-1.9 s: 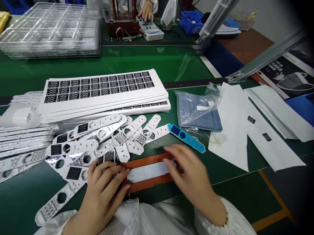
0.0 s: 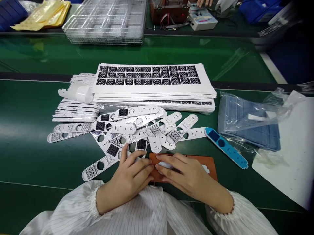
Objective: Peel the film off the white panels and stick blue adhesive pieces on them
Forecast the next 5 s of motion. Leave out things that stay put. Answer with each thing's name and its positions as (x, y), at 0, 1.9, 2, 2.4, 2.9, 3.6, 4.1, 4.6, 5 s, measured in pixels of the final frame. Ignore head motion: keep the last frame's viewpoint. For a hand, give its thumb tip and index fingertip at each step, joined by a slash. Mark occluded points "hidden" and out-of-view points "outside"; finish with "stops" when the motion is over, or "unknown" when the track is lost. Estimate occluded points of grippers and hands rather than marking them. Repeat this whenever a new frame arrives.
white backing film: (168, 166) hidden (166, 186) (98, 118) (93, 133) stops
white plastic panel: (154, 137) (154, 137) (154, 137) (154, 137) (157, 135) (185, 197) (186, 199) (188, 188) (188, 170)
left hand: (152, 173)/(153, 168) (170, 206)/(165, 162) (163, 194)/(168, 171) (83, 120)/(70, 99) (142, 155)/(151, 148) (156, 189)/(165, 179) (153, 206)/(162, 185) (156, 187)/(162, 173) (162, 169)/(164, 159)

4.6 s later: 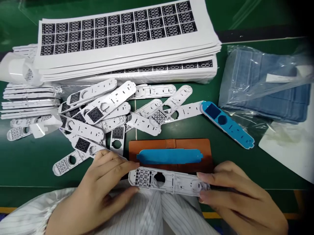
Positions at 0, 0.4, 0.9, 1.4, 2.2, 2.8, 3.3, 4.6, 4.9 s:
white plastic panel: (169, 182) (172, 158) (171, 158) (171, 157) (173, 158) (173, 159) (180, 153) (234, 112) (234, 112)
blue adhesive piece: (170, 157) (170, 157) (170, 157) (170, 157) (170, 157) (167, 158) (177, 152) (234, 112) (234, 112)
left hand: (132, 182)/(139, 166) (142, 159)/(144, 147) (142, 160)/(144, 148) (140, 159)/(144, 148) (141, 161)/(145, 153) (141, 162)/(147, 146) (142, 161)/(145, 148) (135, 165)/(141, 159) (134, 165)/(141, 160)
right hand: (210, 185)/(200, 194) (201, 166)/(208, 156) (199, 162)/(210, 159) (198, 161)/(209, 158) (198, 161)/(214, 165) (205, 163)/(196, 159) (219, 160)/(209, 156) (203, 160)/(196, 153) (195, 153)/(192, 144)

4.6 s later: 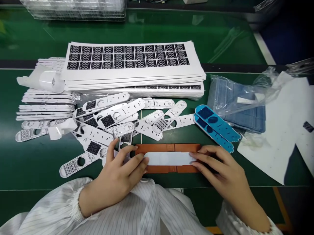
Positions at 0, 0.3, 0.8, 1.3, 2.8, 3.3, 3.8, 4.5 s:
white backing film: (169, 159) (169, 159) (169, 159) (157, 156) (165, 183) (98, 154) (59, 136) (59, 136)
left hand: (141, 166)/(147, 160) (141, 165)/(147, 161) (142, 168)/(144, 163) (139, 163)/(139, 163) (151, 196)/(150, 160) unknown
right hand: (197, 161)/(191, 155) (191, 155)/(188, 148) (185, 156)/(177, 152) (147, 161)/(141, 156) (184, 190)/(176, 186) (200, 154)/(196, 147) (197, 162)/(203, 164) (201, 158)/(196, 158)

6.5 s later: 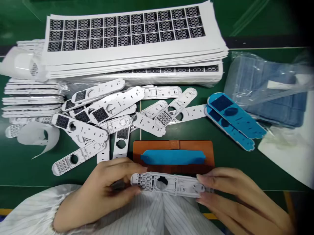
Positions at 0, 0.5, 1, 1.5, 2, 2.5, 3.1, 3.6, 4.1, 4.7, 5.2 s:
white backing film: hidden hidden hidden hidden hidden hidden hidden hidden (176, 160) (176, 160) (166, 160)
white plastic panel: (172, 185) (177, 172) (176, 159) (176, 158) (176, 158) (174, 159) (172, 159) (174, 158) (235, 134) (216, 134) (216, 134)
blue adhesive piece: (173, 157) (173, 157) (173, 157) (173, 157) (173, 157) (173, 157) (173, 157) (169, 158) (234, 134) (216, 134) (216, 134)
left hand: (138, 185)/(149, 173) (143, 177)/(147, 157) (149, 164)/(150, 148) (148, 163)/(149, 148) (149, 162)/(150, 148) (146, 161)/(154, 147) (147, 164)/(154, 149) (150, 166)/(151, 147) (140, 158)/(149, 150) (133, 164)/(144, 159) (133, 169)/(141, 166)
right hand: (211, 194)/(197, 188) (208, 176)/(220, 190) (198, 164)/(211, 170) (199, 163)/(213, 170) (199, 162)/(211, 168) (198, 163)/(213, 165) (197, 163)/(230, 175) (201, 165)/(197, 161) (282, 139)/(272, 137) (253, 131)/(255, 123) (150, 154)/(142, 149)

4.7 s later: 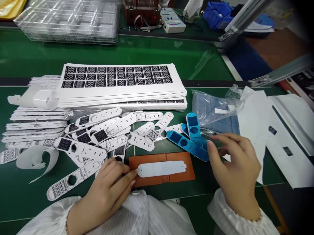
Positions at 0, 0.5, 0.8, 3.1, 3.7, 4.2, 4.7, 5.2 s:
white backing film: (162, 169) (156, 169) (149, 166) (141, 210) (79, 159) (55, 139) stops
white plastic panel: (118, 155) (118, 155) (118, 155) (118, 155) (117, 163) (119, 186) (157, 203) (166, 188)
left hand: (129, 177)/(139, 170) (130, 182)/(136, 178) (129, 180)/(134, 177) (131, 211)/(143, 185) (47, 135)/(34, 116) (112, 185)/(121, 161) (140, 206)/(150, 194) (138, 197)/(145, 178)
right hand: (207, 143)/(207, 137) (143, 166)/(136, 163) (142, 169)/(134, 166) (161, 203)/(146, 197) (115, 188)/(106, 187) (116, 213)/(117, 213) (185, 213)/(179, 210) (189, 185)/(197, 199)

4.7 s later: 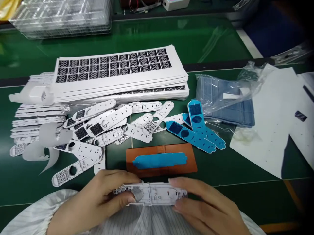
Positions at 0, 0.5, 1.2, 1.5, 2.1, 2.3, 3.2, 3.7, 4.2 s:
white plastic panel: (151, 195) (162, 179) (164, 162) (163, 161) (161, 161) (161, 161) (160, 160) (161, 157) (199, 128)
blue adhesive piece: (160, 161) (160, 161) (160, 161) (160, 161) (160, 161) (160, 161) (156, 160) (156, 156) (198, 128)
left hand: (134, 196)/(144, 185) (132, 188)/(140, 169) (139, 167)/(140, 154) (139, 168)/(139, 154) (138, 166)/(141, 157) (138, 165)/(141, 157) (138, 165)/(141, 157) (137, 161)/(140, 152) (127, 160)/(136, 156)
right hand: (180, 206)/(173, 202) (188, 177)/(196, 192) (185, 167)/(199, 180) (183, 167)/(196, 178) (182, 163)/(198, 173) (183, 163)/(198, 172) (184, 162)/(178, 159) (187, 161)/(180, 156) (225, 133)/(223, 129)

